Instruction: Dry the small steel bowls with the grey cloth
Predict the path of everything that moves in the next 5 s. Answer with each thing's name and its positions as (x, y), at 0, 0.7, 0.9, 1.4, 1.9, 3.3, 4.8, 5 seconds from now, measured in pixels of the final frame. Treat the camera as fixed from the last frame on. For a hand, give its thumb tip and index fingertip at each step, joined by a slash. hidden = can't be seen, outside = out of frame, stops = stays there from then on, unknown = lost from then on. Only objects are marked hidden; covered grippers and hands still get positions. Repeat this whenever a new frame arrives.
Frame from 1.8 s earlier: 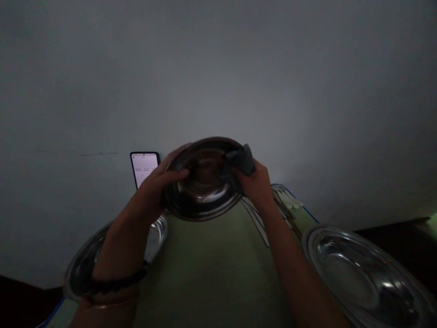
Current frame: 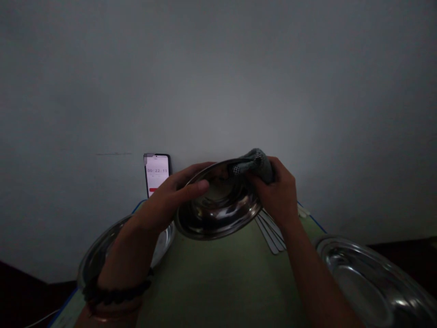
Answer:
small steel bowl: (218, 199) (216, 202) (216, 201) (205, 181) (194, 177) (195, 182) (190, 173) (197, 169)
grey cloth: (253, 166) (246, 171) (248, 171) (241, 164) (217, 163) (222, 172) (218, 165) (224, 165)
left hand: (210, 183)/(220, 166) (213, 179)/(220, 173) (211, 180)/(218, 172) (177, 158)/(187, 161) (162, 158)/(172, 156) (171, 167)/(173, 157) unknown
right hand: (248, 172)/(252, 162) (241, 176)/(245, 167) (241, 175)/(246, 165) (241, 169)/(245, 155) (217, 154)/(226, 145) (219, 176)/(225, 171) (216, 163)/(217, 165) (217, 169)/(224, 165)

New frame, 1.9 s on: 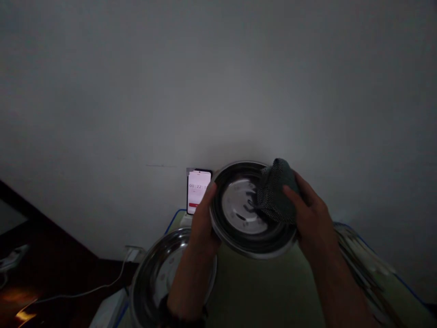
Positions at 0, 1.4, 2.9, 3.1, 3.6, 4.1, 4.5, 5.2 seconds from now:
small steel bowl: (251, 209) (251, 214) (241, 198) (251, 196) (252, 209) (248, 198) (254, 210) (244, 192)
grey cloth: (277, 191) (278, 200) (276, 193) (281, 192) (289, 188) (276, 193) (282, 197) (264, 198)
left hand: (217, 183)/(226, 179) (233, 201)/(230, 183) unknown
right hand: (283, 184)/(287, 169) (275, 205)/(281, 198) (277, 193)/(271, 190) (275, 197)/(279, 190) (287, 191)/(284, 189) (272, 201)/(278, 191) (278, 200)/(282, 197) (267, 200)/(266, 195)

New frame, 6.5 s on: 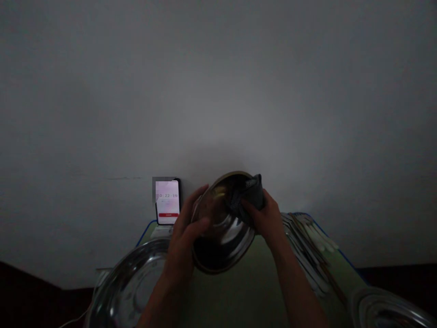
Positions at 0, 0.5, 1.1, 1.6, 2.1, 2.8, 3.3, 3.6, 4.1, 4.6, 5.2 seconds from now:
small steel bowl: (223, 221) (209, 204) (221, 240) (205, 201) (228, 236) (214, 200) (217, 219) (194, 198) (220, 201) (236, 213) (208, 203)
grey cloth: (248, 197) (228, 209) (253, 199) (224, 211) (256, 196) (236, 200) (248, 190) (227, 197) (235, 200) (207, 213) (188, 241)
left hand: (207, 215)/(205, 189) (191, 219)/(179, 189) (215, 231)/(217, 199) unknown
right hand: (243, 200)/(247, 198) (226, 204)/(227, 201) (244, 204)/(247, 203) (220, 208)/(230, 199) (252, 200)/(252, 196) (235, 201)/(239, 195) (244, 194)/(246, 189) (241, 197)/(243, 178) (228, 215)/(220, 201) (213, 216)/(208, 203) (190, 250)/(181, 222)

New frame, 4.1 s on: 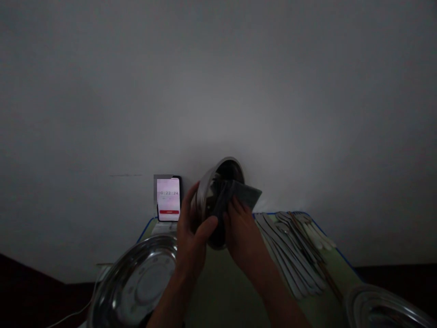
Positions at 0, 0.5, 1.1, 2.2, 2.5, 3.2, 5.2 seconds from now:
small steel bowl: (220, 199) (235, 211) (208, 201) (194, 194) (190, 192) (236, 243) (209, 223)
grey cloth: (234, 198) (207, 210) (188, 237) (201, 227) (214, 204) (257, 206) (244, 207)
left hand: (212, 214)/(197, 185) (201, 198)/(212, 201) (174, 191)/(183, 198) unknown
right hand: (228, 212)/(220, 198) (213, 213)/(208, 200) (190, 245)/(181, 218) (201, 229)/(192, 220) (220, 209)/(229, 185) (248, 201)/(253, 194) (241, 203)/(245, 197)

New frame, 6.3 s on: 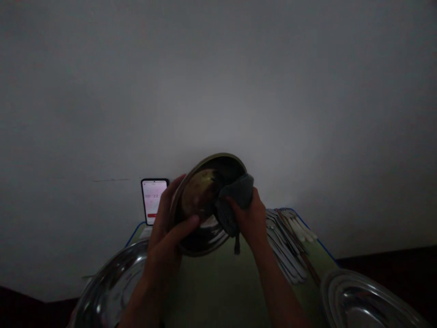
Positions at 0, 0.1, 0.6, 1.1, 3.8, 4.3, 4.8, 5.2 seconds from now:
small steel bowl: (208, 203) (208, 212) (221, 235) (219, 236) (222, 233) (224, 227) (230, 241) (229, 249)
grey cloth: (234, 201) (240, 204) (230, 214) (239, 229) (241, 235) (239, 237) (247, 225) (232, 238)
left hand: (200, 211)/(185, 178) (192, 211)/(185, 183) (204, 228)/(206, 230) (199, 230)/(208, 223) unknown
right hand: (227, 197)/(240, 188) (234, 193)/(242, 194) (239, 213)/(223, 203) (239, 220)/(238, 222) (244, 225)/(243, 227) (238, 228)/(241, 225) (256, 229)/(239, 215) (247, 233)/(226, 226)

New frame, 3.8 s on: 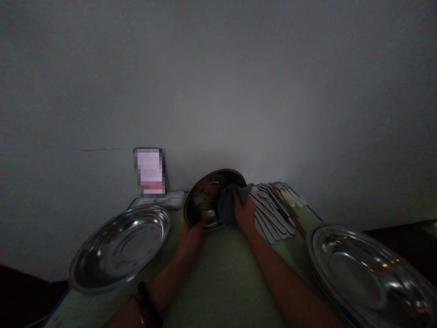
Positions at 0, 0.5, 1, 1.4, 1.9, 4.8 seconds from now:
small steel bowl: (214, 200) (216, 195) (219, 200) (219, 207) (212, 199) (219, 202)
grey cloth: (231, 201) (230, 203) (235, 183) (221, 194) (234, 199) (230, 182)
right hand: (234, 191)/(234, 195) (229, 195)/(232, 193) (244, 186)/(228, 174) (235, 189)/(214, 183) (232, 194)/(233, 198) (238, 186)/(226, 176)

